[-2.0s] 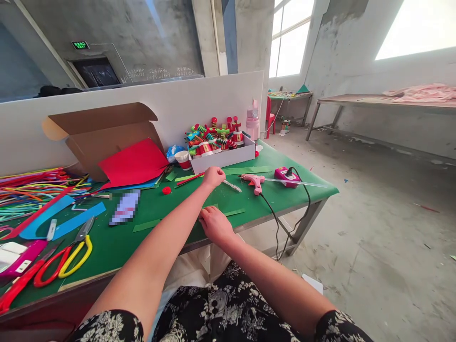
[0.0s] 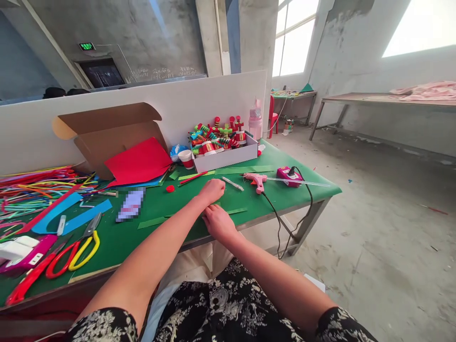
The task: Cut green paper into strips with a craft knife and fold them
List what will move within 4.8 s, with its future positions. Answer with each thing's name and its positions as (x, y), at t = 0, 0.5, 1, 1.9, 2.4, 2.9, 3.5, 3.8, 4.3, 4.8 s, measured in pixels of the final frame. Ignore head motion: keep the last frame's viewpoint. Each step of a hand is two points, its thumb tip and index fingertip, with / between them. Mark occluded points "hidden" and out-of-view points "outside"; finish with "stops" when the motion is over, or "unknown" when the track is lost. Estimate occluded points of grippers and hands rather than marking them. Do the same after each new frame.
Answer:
wider green paper strip: (162, 220) (162, 220) (162, 220) (162, 220) (162, 220) (162, 220) (162, 220) (162, 220) (162, 220) (172, 218)
narrow green paper strip: (229, 212) (207, 213) (207, 213) (207, 213) (208, 213) (205, 217) (212, 214) (200, 219) (204, 216) (183, 233)
left hand: (228, 186)/(226, 184) (125, 320)/outside (149, 288)/(157, 290) unknown
right hand: (204, 216)/(201, 216) (204, 215)/(202, 218) (204, 214)/(202, 217) (204, 214)/(202, 217) (204, 214)/(202, 217) (199, 216)/(200, 211) (188, 237)/(188, 220) (216, 226)/(213, 213) (241, 216)/(243, 203) (184, 252)/(182, 232)

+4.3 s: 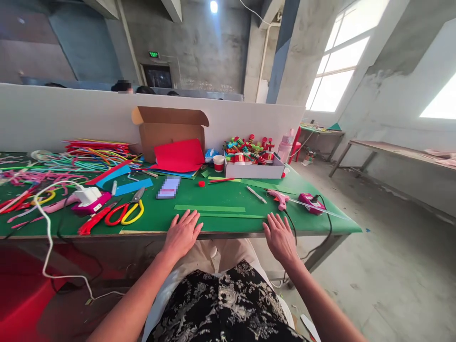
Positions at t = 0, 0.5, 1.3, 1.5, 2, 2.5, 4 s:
wider green paper strip: (210, 208) (211, 208) (215, 206) (214, 204) (191, 195) (200, 210) (213, 218)
narrow green paper strip: (229, 216) (210, 224) (216, 226) (217, 224) (219, 202) stops
left hand: (198, 224)/(200, 216) (184, 209)/(189, 206) (202, 206)/(201, 199) (198, 204)/(196, 198) (167, 195)/(169, 198) (189, 210)/(193, 211) (207, 225)/(209, 228)
right hand: (262, 225)/(264, 215) (209, 241)/(209, 223) (230, 236)/(212, 225) (228, 228)/(213, 223) (224, 205)/(217, 199) (200, 222)/(202, 195) (215, 229)/(214, 226)

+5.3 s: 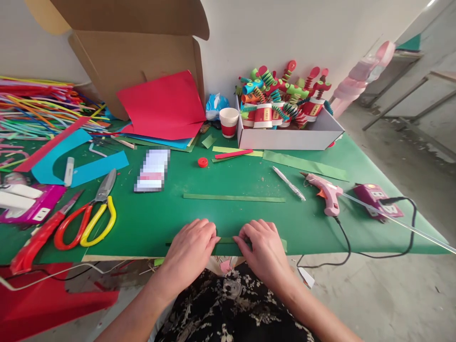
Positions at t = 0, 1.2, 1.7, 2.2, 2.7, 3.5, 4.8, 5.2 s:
wider green paper strip: (226, 243) (217, 241) (227, 240) stops
left hand: (213, 234)/(211, 245) (227, 249)/(240, 248) (237, 256)/(245, 242) (230, 259)/(247, 245) (231, 258)/(246, 244) (231, 258)/(247, 242) (234, 263)/(248, 246) (240, 262)/(248, 249)
right hand: (235, 235)/(241, 243) (237, 235)/(241, 243) (269, 240)/(264, 243) (278, 245)/(279, 252) (281, 242)/(285, 250) (281, 240)/(286, 249) (256, 273)/(257, 242) (250, 301)/(255, 247)

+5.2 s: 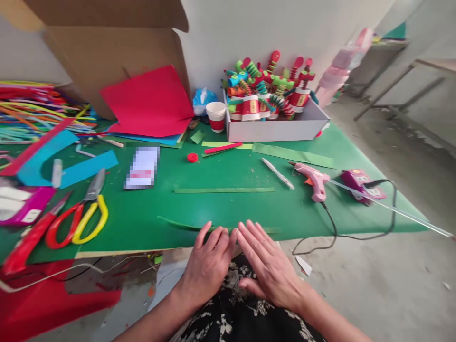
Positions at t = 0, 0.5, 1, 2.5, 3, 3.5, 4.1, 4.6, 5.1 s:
wider green paper strip: (214, 229) (204, 231) (195, 234) (192, 232) (193, 230) (193, 230) (199, 229) (210, 228) (213, 227)
left hand: (230, 248)/(238, 236) (166, 233)/(178, 223) (163, 240)/(176, 229) (165, 232)/(161, 243) (166, 231)/(160, 243) (166, 230)/(162, 241) (187, 247)/(198, 230) (189, 247)/(201, 229) (189, 247)/(202, 229)
right hand: (239, 283)/(242, 232) (218, 289)/(213, 235) (195, 238)/(195, 237) (198, 225)/(205, 229) (198, 224)/(205, 229) (199, 223)/(205, 228) (201, 224)/(205, 230) (216, 219)/(217, 226) (222, 217)/(224, 220)

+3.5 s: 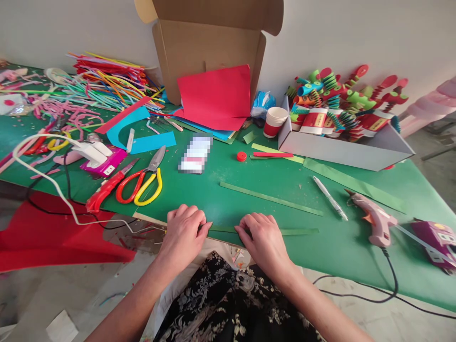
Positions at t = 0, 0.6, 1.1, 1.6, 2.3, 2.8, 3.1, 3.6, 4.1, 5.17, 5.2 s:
wider green paper strip: (231, 229) (239, 230) (250, 234) (253, 233) (247, 230) (229, 227) stops
left hand: (206, 220)/(202, 229) (230, 245)/(240, 232) (229, 245)/(241, 232) (229, 246)/(242, 231) (230, 248)/(246, 235) (202, 220)/(204, 220) (202, 218)/(204, 225) (202, 216)/(201, 225) (201, 217)/(200, 220) (209, 243)/(210, 219) (205, 242)/(206, 217)
right hand: (237, 224)/(243, 231) (240, 226)/(242, 233) (257, 227)/(256, 234) (263, 227)/(263, 230) (256, 246)/(244, 223) (229, 271)/(227, 232) (227, 269)/(227, 231) (229, 264)/(228, 230) (232, 260)/(227, 228) stops

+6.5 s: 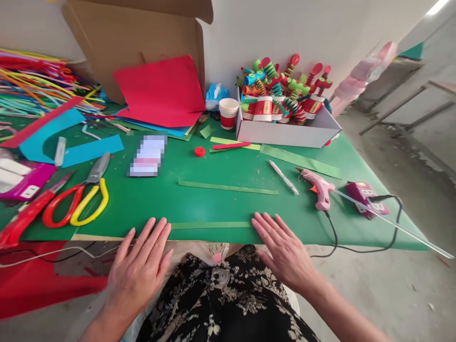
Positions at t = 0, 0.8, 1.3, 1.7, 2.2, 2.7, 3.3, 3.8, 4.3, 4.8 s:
wider green paper strip: (214, 225) (214, 224) (210, 226) (238, 242) (247, 155) (252, 154) stops
narrow green paper strip: (228, 187) (228, 187) (228, 187) (228, 187) (228, 187) (220, 189) (238, 173) (251, 178) (251, 168) (245, 161)
lime green paper strip: (235, 143) (235, 143) (235, 143) (235, 143) (235, 143) (240, 146) (231, 121) (193, 164) (205, 175) (217, 194)
red paper strip: (231, 145) (231, 145) (231, 145) (231, 145) (231, 145) (231, 145) (241, 134) (224, 147) stops
left hand: (167, 248)/(173, 223) (211, 247)/(209, 220) (166, 243)/(165, 217) (176, 237)/(189, 232) (216, 150)/(217, 153) (228, 143)/(225, 137) (188, 134)/(188, 144) (152, 161)/(161, 169) (137, 198)/(146, 201) (151, 222)/(171, 221)
right hand: (255, 247)/(252, 218) (261, 247)/(261, 217) (256, 251)/(262, 217) (272, 164)/(272, 141) (250, 152)/(245, 149) (226, 194)/(226, 184) (244, 174)/(239, 171) (194, 215)/(189, 187) (213, 175)/(208, 165) (261, 197)/(260, 175)

